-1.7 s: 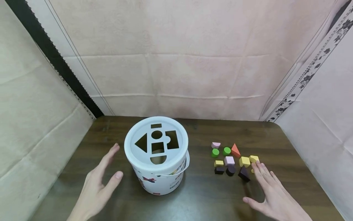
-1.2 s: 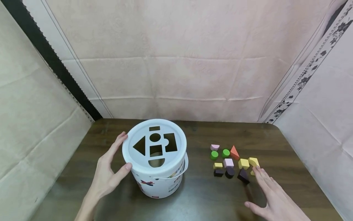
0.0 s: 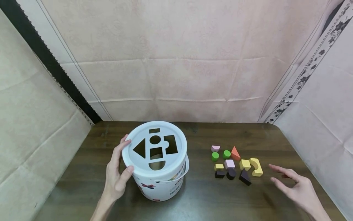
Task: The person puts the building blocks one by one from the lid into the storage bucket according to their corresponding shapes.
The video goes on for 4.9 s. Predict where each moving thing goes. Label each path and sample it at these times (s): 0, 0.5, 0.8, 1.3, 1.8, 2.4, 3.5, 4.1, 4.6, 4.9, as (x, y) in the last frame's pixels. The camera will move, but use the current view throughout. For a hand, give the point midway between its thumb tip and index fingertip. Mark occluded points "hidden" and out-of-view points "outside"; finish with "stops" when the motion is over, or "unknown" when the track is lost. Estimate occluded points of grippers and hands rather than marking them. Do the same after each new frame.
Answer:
yellow arch block: (257, 167) (257, 167) (257, 167) (257, 167) (257, 167) (257, 167) (259, 162) (251, 154) (240, 151) (228, 148)
right hand: (270, 174) (264, 171) (263, 169) (260, 167) (257, 166) (256, 166) (259, 162) (251, 156) (239, 152) (229, 149)

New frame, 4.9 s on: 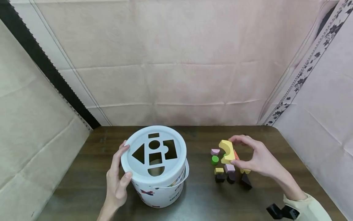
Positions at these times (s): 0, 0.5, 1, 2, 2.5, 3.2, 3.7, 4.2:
yellow arch block: (228, 152) (211, 147) (192, 144) (174, 144) (172, 145) (157, 172) stops
right hand: (229, 152) (211, 146) (192, 144) (175, 143) (173, 144) (174, 145) (211, 133) (236, 144)

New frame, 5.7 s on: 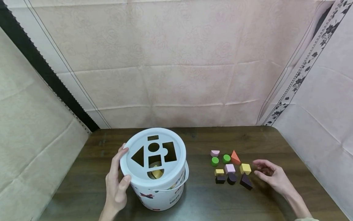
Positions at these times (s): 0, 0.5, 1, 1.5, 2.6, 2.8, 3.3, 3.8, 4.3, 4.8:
yellow cube block: (245, 169) (245, 169) (245, 169) (245, 169) (250, 167) (250, 166) (246, 162) (241, 160) (234, 158) (223, 155)
right hand: (253, 167) (250, 169) (249, 169) (248, 169) (252, 168) (252, 167) (249, 163) (244, 161) (237, 158) (227, 155)

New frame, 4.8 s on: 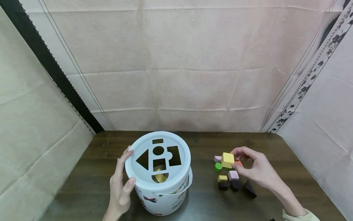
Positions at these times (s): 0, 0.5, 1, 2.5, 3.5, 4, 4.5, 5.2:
yellow cube block: (228, 160) (210, 156) (193, 155) (159, 161) hidden hidden hidden hidden
right hand: (231, 161) (213, 157) (196, 155) (164, 158) (239, 146) (256, 168) (255, 179) (254, 183)

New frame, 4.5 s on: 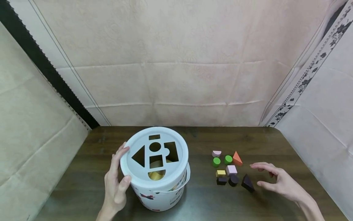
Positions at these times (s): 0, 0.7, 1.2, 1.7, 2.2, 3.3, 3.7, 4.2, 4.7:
dark purple triangle block: (248, 183) (248, 183) (248, 183) (248, 183) (247, 184) (245, 175) (241, 169) (234, 163) (227, 155)
right hand: (253, 176) (252, 179) (250, 180) (248, 181) (247, 182) (244, 173) (240, 168) (235, 161) (227, 153)

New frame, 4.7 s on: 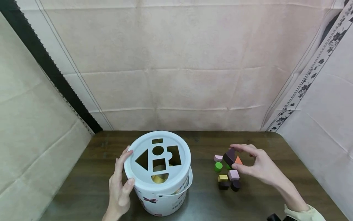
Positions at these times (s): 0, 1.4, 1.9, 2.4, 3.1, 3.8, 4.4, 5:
dark purple triangle block: (229, 158) (178, 151) (162, 153) (150, 154) (143, 156) hidden hidden hidden
right hand: (229, 156) (180, 151) (164, 154) (151, 154) (144, 156) (146, 152) (194, 133) (241, 140)

